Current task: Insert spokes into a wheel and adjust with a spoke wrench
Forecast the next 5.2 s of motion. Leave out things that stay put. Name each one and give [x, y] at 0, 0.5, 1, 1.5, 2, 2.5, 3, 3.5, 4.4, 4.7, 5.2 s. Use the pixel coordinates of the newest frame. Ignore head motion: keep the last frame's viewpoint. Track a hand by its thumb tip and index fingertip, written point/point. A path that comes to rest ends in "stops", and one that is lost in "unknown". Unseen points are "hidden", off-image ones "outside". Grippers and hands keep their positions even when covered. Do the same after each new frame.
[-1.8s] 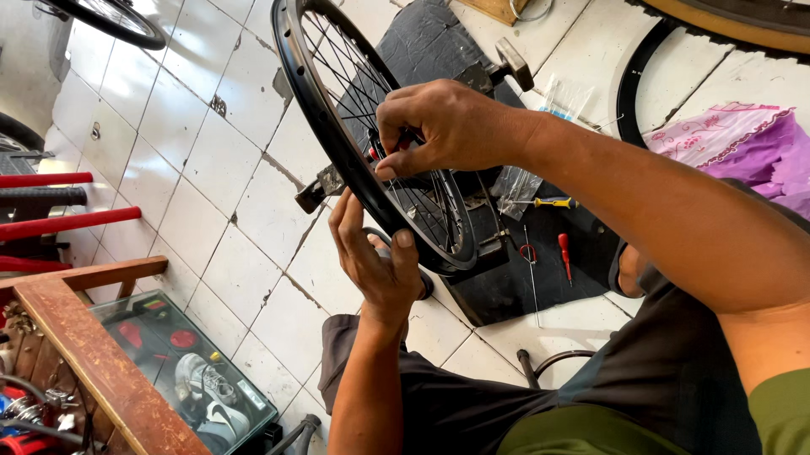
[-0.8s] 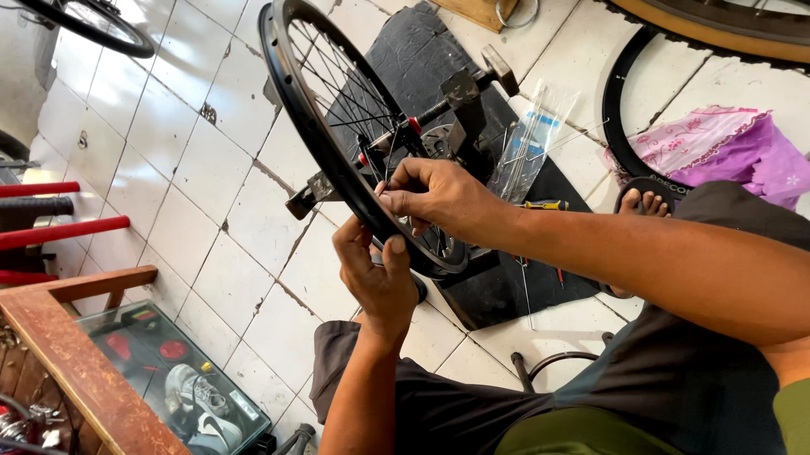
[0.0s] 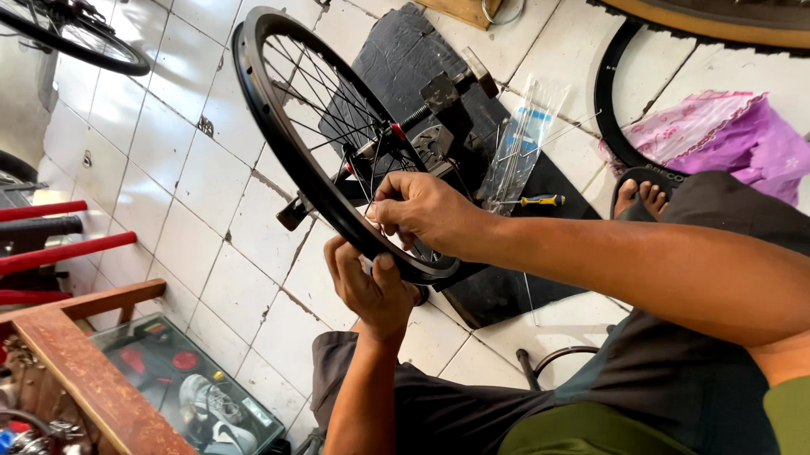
black spoked bicycle wheel: [352, 144] [357, 139] [350, 142] [350, 147] [350, 147] [351, 142] [348, 139] [345, 147] [352, 158] stops
silver wire spoke: [372, 187] [378, 188] [369, 190] [368, 203] [363, 210] [366, 211] [371, 210] [374, 210] hidden hidden hidden
left hand: [387, 256]/[374, 243] [387, 264]/[379, 249] [389, 256]/[383, 253] [375, 255]/[368, 246] [381, 262]/[378, 244] [388, 267]/[378, 241] [411, 285]/[389, 244] [409, 277]/[395, 241] [403, 267]/[389, 260] [399, 266]/[388, 260] [405, 234]/[411, 221]
right hand: [371, 209]/[377, 211] [371, 220]/[368, 225] [375, 209]/[373, 227] [371, 170]/[363, 170] [366, 170]/[354, 180] [364, 172]/[362, 178] [373, 179]/[362, 176] [381, 185]/[370, 180] [391, 221]/[402, 238] [399, 230]/[417, 243] [415, 235]/[415, 248]

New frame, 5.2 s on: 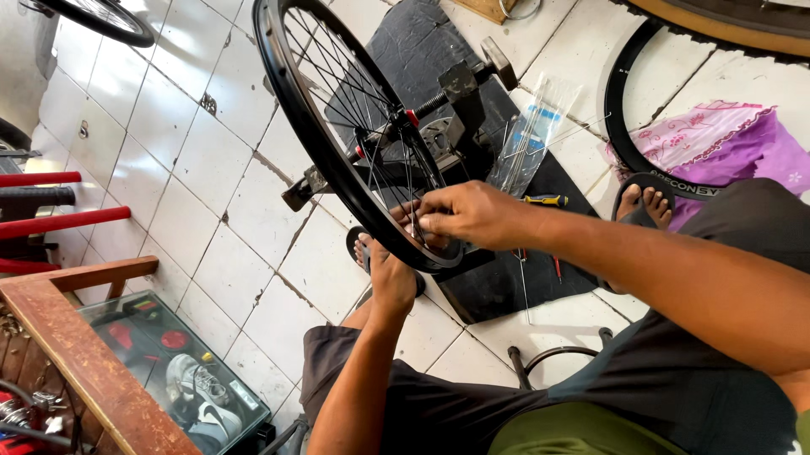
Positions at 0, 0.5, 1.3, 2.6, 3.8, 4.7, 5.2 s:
black spoked bicycle wheel: [364, 133] [364, 136] [364, 131] [368, 139] [349, 133] [348, 165] [355, 160]
yellow-handled screwdriver: [542, 200] [542, 200] [542, 200] [542, 200] [542, 200] [531, 214] [386, 113]
left hand: [412, 214]/[418, 202] [416, 225]/[425, 231] [415, 225]/[420, 222] [394, 215]/[406, 222] [352, 205]/[364, 202] [343, 146]/[338, 138] [339, 90]/[341, 78]
right hand: [422, 216]/[421, 229] [406, 145]/[418, 148] [398, 154]/[415, 132] [402, 132]/[415, 137] [517, 241]/[527, 245] [556, 217]/[562, 219] [422, 123]/[406, 100]

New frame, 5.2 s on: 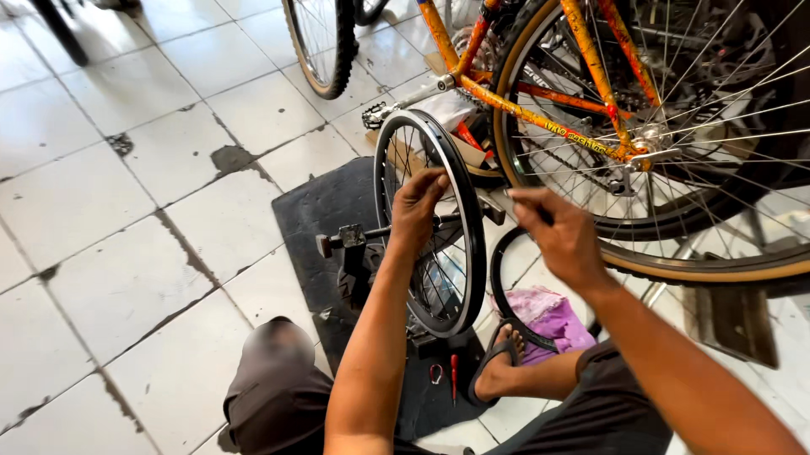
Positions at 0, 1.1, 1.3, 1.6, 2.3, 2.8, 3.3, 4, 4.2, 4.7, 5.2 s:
left hand: [450, 178]/[453, 172] [444, 168]/[451, 157] [444, 165]/[451, 154] [443, 162]/[450, 153] [444, 162]/[451, 153] [446, 162]/[454, 155] [445, 161]/[451, 154] [446, 166]/[449, 158] [447, 168]/[448, 155] [449, 171]/[447, 169] [447, 171]/[453, 163]
right hand: [516, 209]/[511, 195] [460, 135]/[463, 134] [465, 122]/[466, 134] [456, 135]/[466, 133] [447, 138]/[465, 134] [450, 139]/[466, 128] [450, 141]/[465, 132] [474, 132]/[476, 139] [487, 122]/[477, 122] [484, 125]/[477, 128] [486, 130]/[480, 141]

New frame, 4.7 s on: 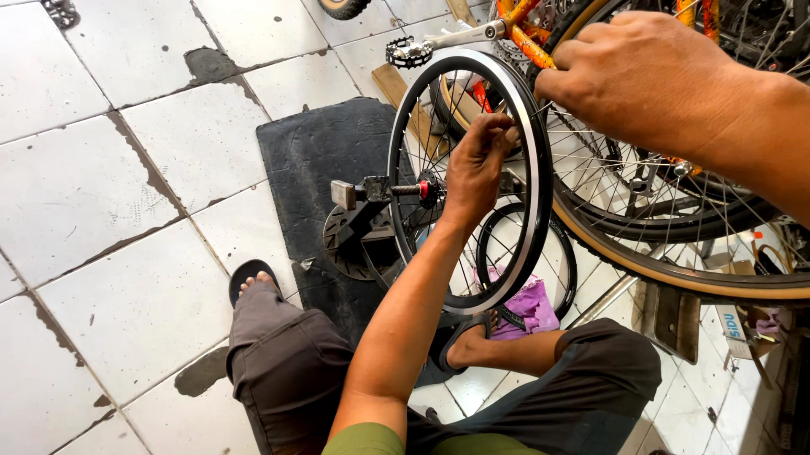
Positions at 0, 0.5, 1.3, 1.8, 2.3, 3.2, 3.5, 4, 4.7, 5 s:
black spoked bicycle wheel: [468, 183] [470, 182] [470, 181] [473, 184] [481, 206] [442, 187] [413, 176] [430, 196] [431, 177] [472, 176]
red loop spoke wrench: hidden hidden hidden hidden [414, 337] [414, 337] [421, 323] [432, 301] [448, 269] [541, 227]
left hand: [516, 135]/[514, 131] [511, 134]/[518, 126] [512, 134]/[518, 128] [521, 140]/[516, 133] [501, 170]/[509, 162] [457, 285]/[445, 273] [437, 291]/[430, 284] [470, 283]/[462, 290] [446, 303]/[441, 302] [459, 264]/[457, 272]
right hand: [582, 88]/[573, 89] [583, 94]/[571, 107] [573, 106]/[565, 110] [565, 107]/[551, 111] [605, 189]/[602, 209] [424, 323]/[426, 328] [406, 334]/[405, 328] [393, 348]/[395, 338] [446, 266]/[446, 274] [541, 231]/[542, 233]

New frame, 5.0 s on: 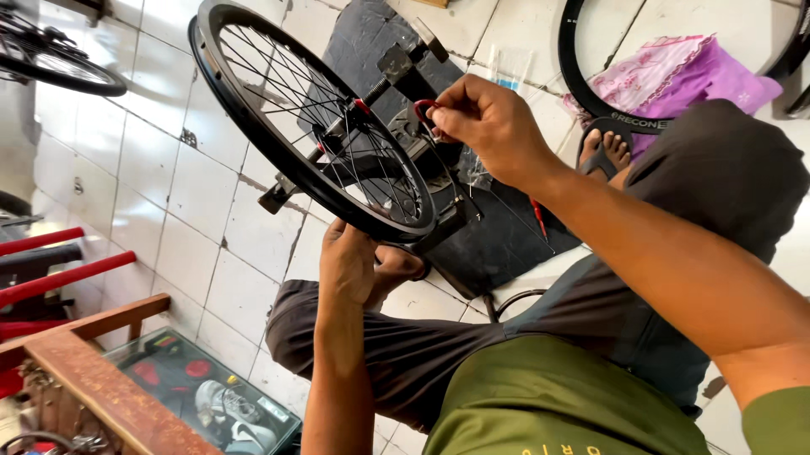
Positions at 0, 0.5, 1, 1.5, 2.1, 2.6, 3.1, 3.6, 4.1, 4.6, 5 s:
red loop spoke wrench: [428, 114] [416, 104] [406, 188] [408, 202] [407, 202] [410, 203] [408, 202] [408, 205] [408, 207] [407, 208] [405, 200]
left hand: [368, 213]/[376, 218] [351, 233]/[361, 247] [424, 244]/[407, 229] [431, 238]/[413, 228] [428, 240]/[415, 229] [429, 239]/[407, 219] [433, 234]/[413, 211] [431, 235]/[412, 218] [431, 233]/[414, 209] [432, 231]/[421, 211] [429, 234]/[418, 215]
right hand: [435, 115]/[440, 116] [420, 115]/[424, 117] [417, 186]/[409, 182] [413, 196]/[404, 191] [411, 191]/[397, 193] [409, 188]/[398, 186] [400, 197]/[393, 192] [400, 193]/[396, 195] [402, 202]/[397, 189] [399, 196]/[401, 195] [400, 204]/[395, 190]

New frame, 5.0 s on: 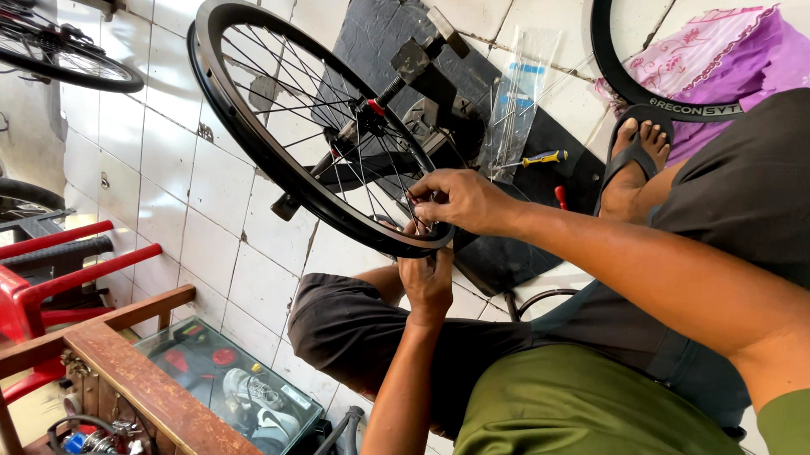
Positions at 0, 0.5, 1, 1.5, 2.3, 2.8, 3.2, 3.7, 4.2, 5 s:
black spoked bicycle wheel: [324, 129] [331, 138] [330, 138] [333, 135] [320, 147] [321, 145] [321, 149] [324, 145] [333, 131] [329, 132]
red loop spoke wrench: [419, 206] [393, 204] [389, 210] [406, 206] hidden hidden hidden hidden [409, 211] hidden
left hand: [445, 241]/[434, 221] [434, 246]/[403, 226] [419, 242]/[388, 227] [440, 244]/[423, 245] [414, 241]/[389, 230] [413, 242]/[389, 230] [408, 251]/[380, 231] [418, 250]/[399, 232] [439, 247]/[413, 237] [399, 253]/[398, 230]
right hand: [414, 210]/[409, 195] [397, 201]/[382, 194] [362, 193]/[378, 190] [398, 213]/[412, 204] [390, 187]/[391, 193] [385, 186]/[388, 195] [378, 191]/[375, 199] [392, 187]/[398, 196] [408, 195]/[410, 197] [422, 134]/[424, 149]

